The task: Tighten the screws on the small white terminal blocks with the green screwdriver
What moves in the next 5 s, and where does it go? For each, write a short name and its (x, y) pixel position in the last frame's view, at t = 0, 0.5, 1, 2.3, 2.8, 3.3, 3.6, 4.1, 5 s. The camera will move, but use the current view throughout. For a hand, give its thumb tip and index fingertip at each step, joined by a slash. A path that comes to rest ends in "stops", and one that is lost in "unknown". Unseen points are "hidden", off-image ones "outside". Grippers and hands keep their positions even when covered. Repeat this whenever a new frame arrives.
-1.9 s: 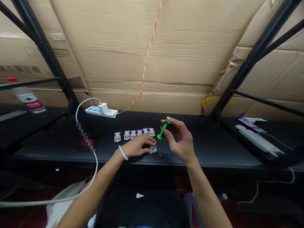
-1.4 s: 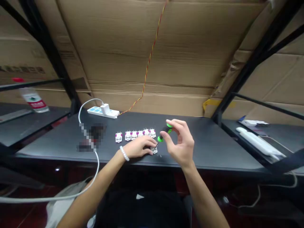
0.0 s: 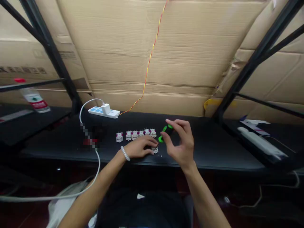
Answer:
green and black screwdriver: (163, 135) (162, 133) (163, 134) (164, 134) (139, 189) (125, 219) outside (174, 144) (166, 131)
right hand: (165, 133)/(166, 119) (167, 133)/(166, 115) (165, 133)/(166, 117) (170, 131)/(169, 114) (155, 161)/(139, 150) (128, 227)/(122, 218) outside/(123, 221) (175, 141)/(178, 122) (165, 130)/(171, 117)

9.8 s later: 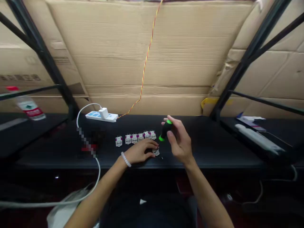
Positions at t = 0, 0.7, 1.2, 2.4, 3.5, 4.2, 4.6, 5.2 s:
green and black screwdriver: (164, 134) (165, 134) (165, 133) (168, 133) (193, 126) (195, 126) (197, 125) (170, 115)
small white terminal block: (156, 153) (156, 152) (156, 152) (155, 151) hidden hidden hidden (167, 135)
left hand: (156, 156)/(159, 153) (156, 156)/(159, 152) (156, 156)/(159, 152) (155, 153)/(155, 155) (156, 158)/(164, 156) (166, 153)/(169, 154) (169, 141)/(172, 142) (152, 142)/(153, 129)
right hand: (168, 133)/(168, 118) (167, 134)/(168, 118) (168, 132)/(170, 114) (173, 131)/(175, 114) (199, 124)/(205, 107) (199, 122)/(205, 106) (202, 122)/(208, 106) (170, 109)/(173, 101)

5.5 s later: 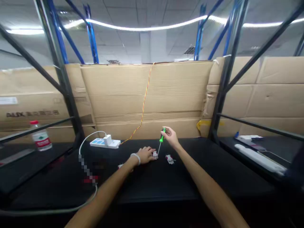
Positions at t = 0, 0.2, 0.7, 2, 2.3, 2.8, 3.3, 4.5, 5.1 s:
right hand: (163, 128)/(162, 125) (166, 131)/(167, 126) (163, 134)/(165, 128) (160, 138)/(163, 130) (159, 138)/(162, 131) (161, 136)/(164, 129) (162, 137)/(162, 129) (160, 137)/(160, 130) (162, 135)/(161, 129)

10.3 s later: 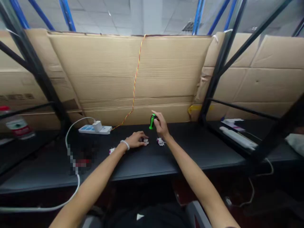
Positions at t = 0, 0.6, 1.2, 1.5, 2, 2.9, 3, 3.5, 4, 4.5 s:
green and black screwdriver: (151, 125) (151, 125) (151, 125) (151, 125) (151, 125) (152, 125) (152, 125) (152, 125) (152, 125) (160, 122)
right hand: (153, 120)/(151, 112) (153, 120)/(151, 111) (154, 119)/(151, 111) (152, 121)/(151, 112) (151, 121)/(152, 112) (152, 120)/(152, 111) (153, 120)/(152, 111) (153, 120)/(152, 111) (154, 119)/(153, 112) (163, 115)/(162, 108)

